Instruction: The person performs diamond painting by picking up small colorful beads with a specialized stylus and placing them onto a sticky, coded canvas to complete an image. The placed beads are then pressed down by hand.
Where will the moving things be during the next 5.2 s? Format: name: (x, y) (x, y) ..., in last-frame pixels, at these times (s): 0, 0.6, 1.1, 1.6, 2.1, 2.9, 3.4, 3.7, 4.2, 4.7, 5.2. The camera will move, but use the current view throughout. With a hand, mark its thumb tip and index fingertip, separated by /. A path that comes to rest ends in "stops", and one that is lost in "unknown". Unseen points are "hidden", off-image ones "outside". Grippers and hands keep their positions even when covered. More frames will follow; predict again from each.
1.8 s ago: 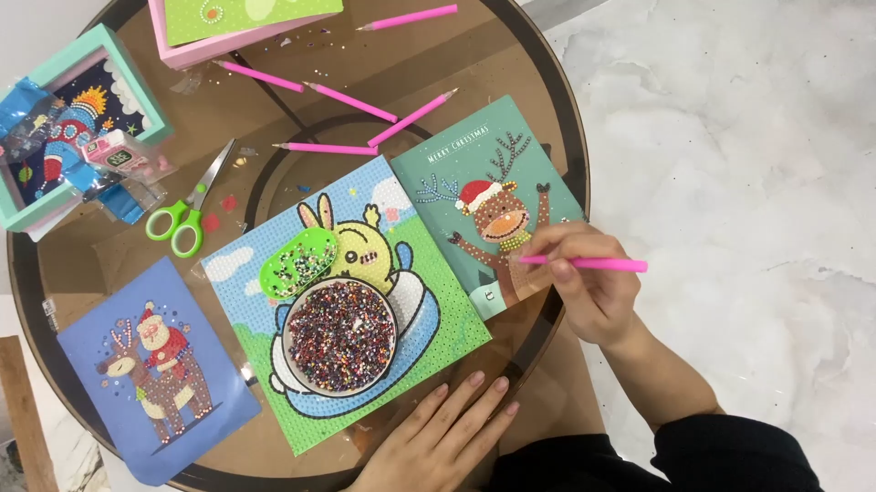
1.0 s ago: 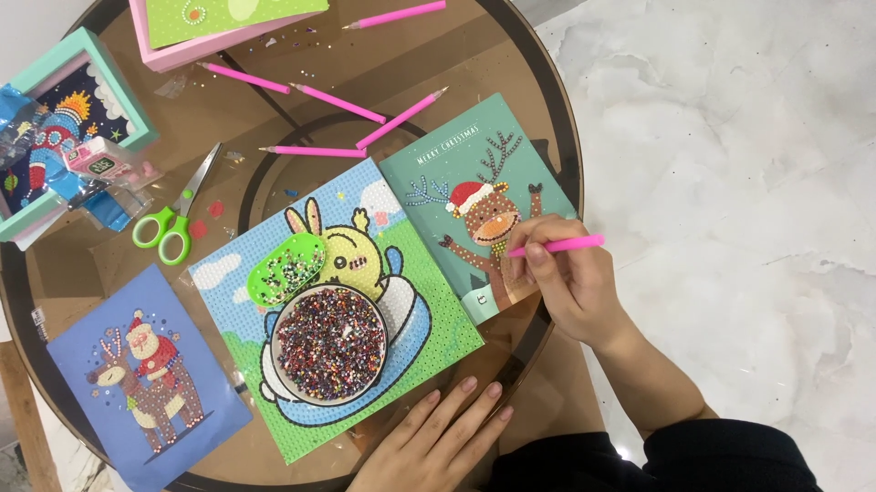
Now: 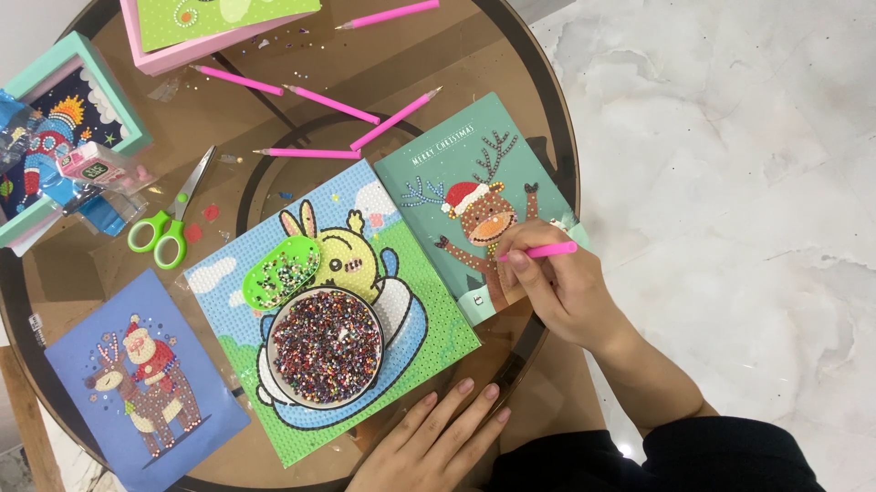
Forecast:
pink diamond painting stylus: (537, 253) (534, 253) (540, 256) (538, 256) (543, 256) (532, 260) (530, 260) (529, 261) (561, 254) (542, 255) (534, 252)
right hand: (513, 257)/(509, 253) (510, 260)/(507, 258) (515, 261)/(512, 259) (513, 261)/(509, 260) (518, 260)/(513, 256) (505, 266)/(507, 266) (505, 265)/(506, 267) (506, 264)/(508, 269) (537, 252)/(534, 246) (524, 258)/(516, 246) (520, 256)/(503, 235)

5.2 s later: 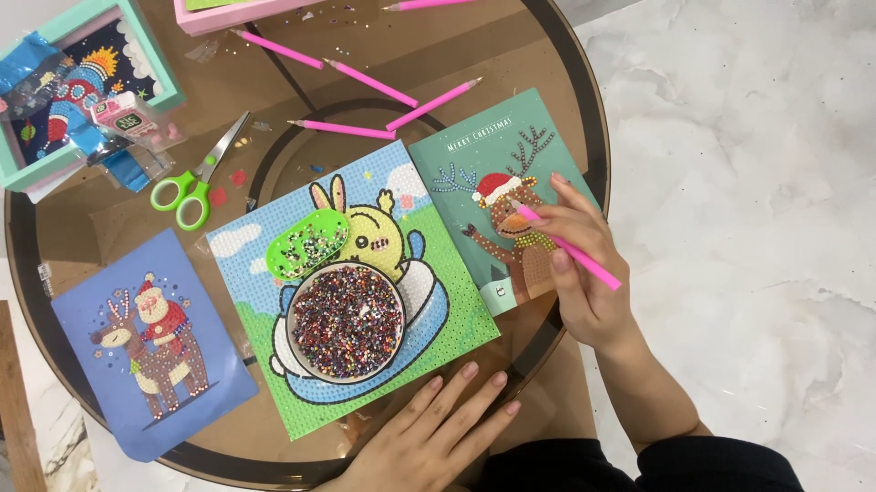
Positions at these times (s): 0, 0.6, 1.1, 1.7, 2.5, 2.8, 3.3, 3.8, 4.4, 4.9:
pink diamond painting stylus: (565, 246) (563, 243) (559, 238) (557, 236) (371, 302) (382, 293) (381, 315) (382, 315) (382, 314) (378, 324)
left hand: (472, 439)/(513, 399) (468, 434)/(504, 388) (463, 431)/(505, 386) (460, 429)/(500, 382) (466, 439)/(496, 388) (462, 433)/(497, 388) (459, 435)/(498, 390) (460, 431)/(498, 391) (460, 436)/(498, 393) (416, 448)/(426, 427)
right hand: (550, 248)/(535, 226) (550, 251)/(534, 223) (545, 249)/(532, 212) (545, 249)/(533, 211) (367, 314)/(337, 301) (379, 319)/(357, 309) (381, 332)/(362, 322) (378, 333)/(366, 322) (373, 322)/(364, 310) (364, 332)/(358, 316)

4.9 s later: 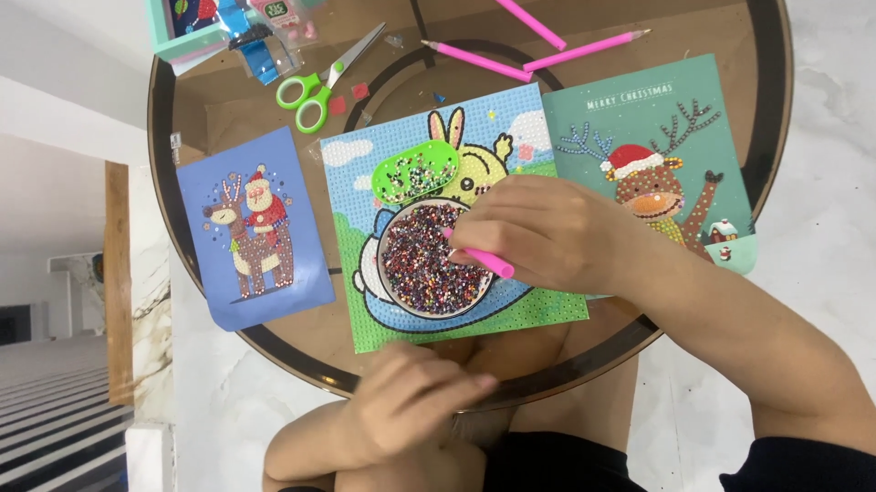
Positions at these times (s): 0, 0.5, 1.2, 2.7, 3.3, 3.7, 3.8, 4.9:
pink diamond painting stylus: (478, 253) (475, 258) (511, 342) (503, 251) (490, 258) (494, 267) (493, 267) (480, 272)
left hand: (472, 387)/(490, 371) (390, 345)/(398, 325) (375, 349)/(381, 338) (370, 349)/(385, 339) (375, 341)/(392, 313) (389, 336)/(403, 304) (392, 338)/(405, 303) (413, 346)/(419, 307)
right hand: (458, 257)/(462, 238) (458, 254)/(448, 240) (503, 377)/(517, 369) (483, 256)/(489, 243) (488, 274)/(474, 244) (482, 282)/(472, 253) (480, 284)/(470, 253) (472, 283)/(453, 257)

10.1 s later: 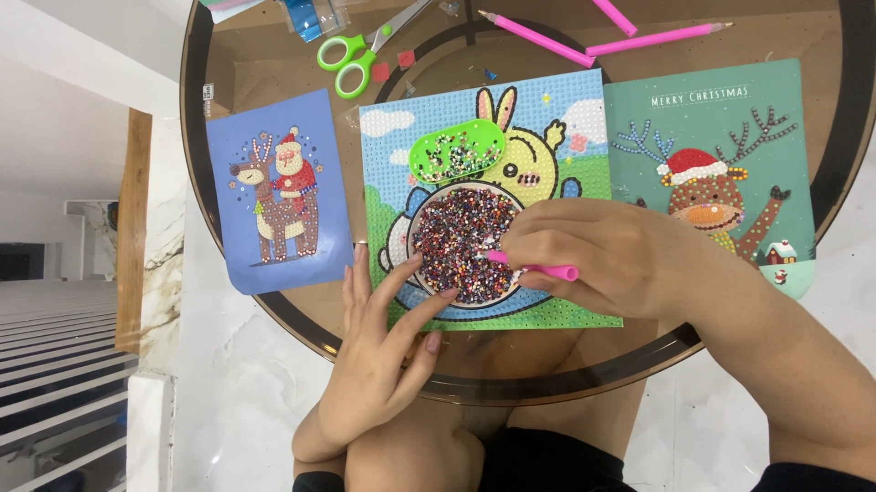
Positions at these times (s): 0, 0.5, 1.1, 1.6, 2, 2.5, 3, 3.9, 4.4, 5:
pink diamond painting stylus: (531, 265) (587, 259) (760, 291) outside outside outside outside outside outside outside
left hand: (438, 335)/(450, 295) (441, 340)/(445, 285) (439, 339)/(428, 276) (433, 338)/(417, 280) (421, 339)/(409, 284) (421, 338)/(403, 280) (420, 336)/(403, 281) (420, 337)/(403, 275) (422, 336)/(407, 274) (434, 323)/(421, 263)
right hand: (522, 276)/(503, 248) (569, 286)/(564, 247) (758, 317)/(756, 285) outside outside outside outside outside outside outside

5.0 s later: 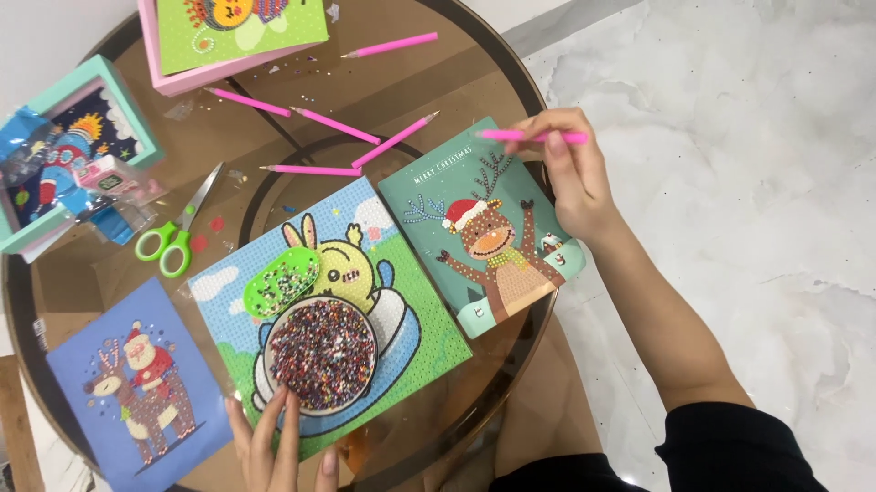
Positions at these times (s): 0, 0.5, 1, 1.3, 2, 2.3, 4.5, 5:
pink diamond painting stylus: (531, 137) (508, 113) (507, 90) (494, 104) (505, 136) (525, 164) hidden hidden
left hand: (329, 449)/(292, 403) (330, 431)/(296, 373) (329, 400)/(296, 353) (325, 417)/(304, 375) (331, 461)/(308, 430) outside outside outside
right hand: (551, 137)/(531, 131) (516, 120)/(490, 112) (518, 88)/(493, 75) (496, 106)/(478, 89) (502, 159)/(488, 131) (530, 197)/(509, 160) unknown

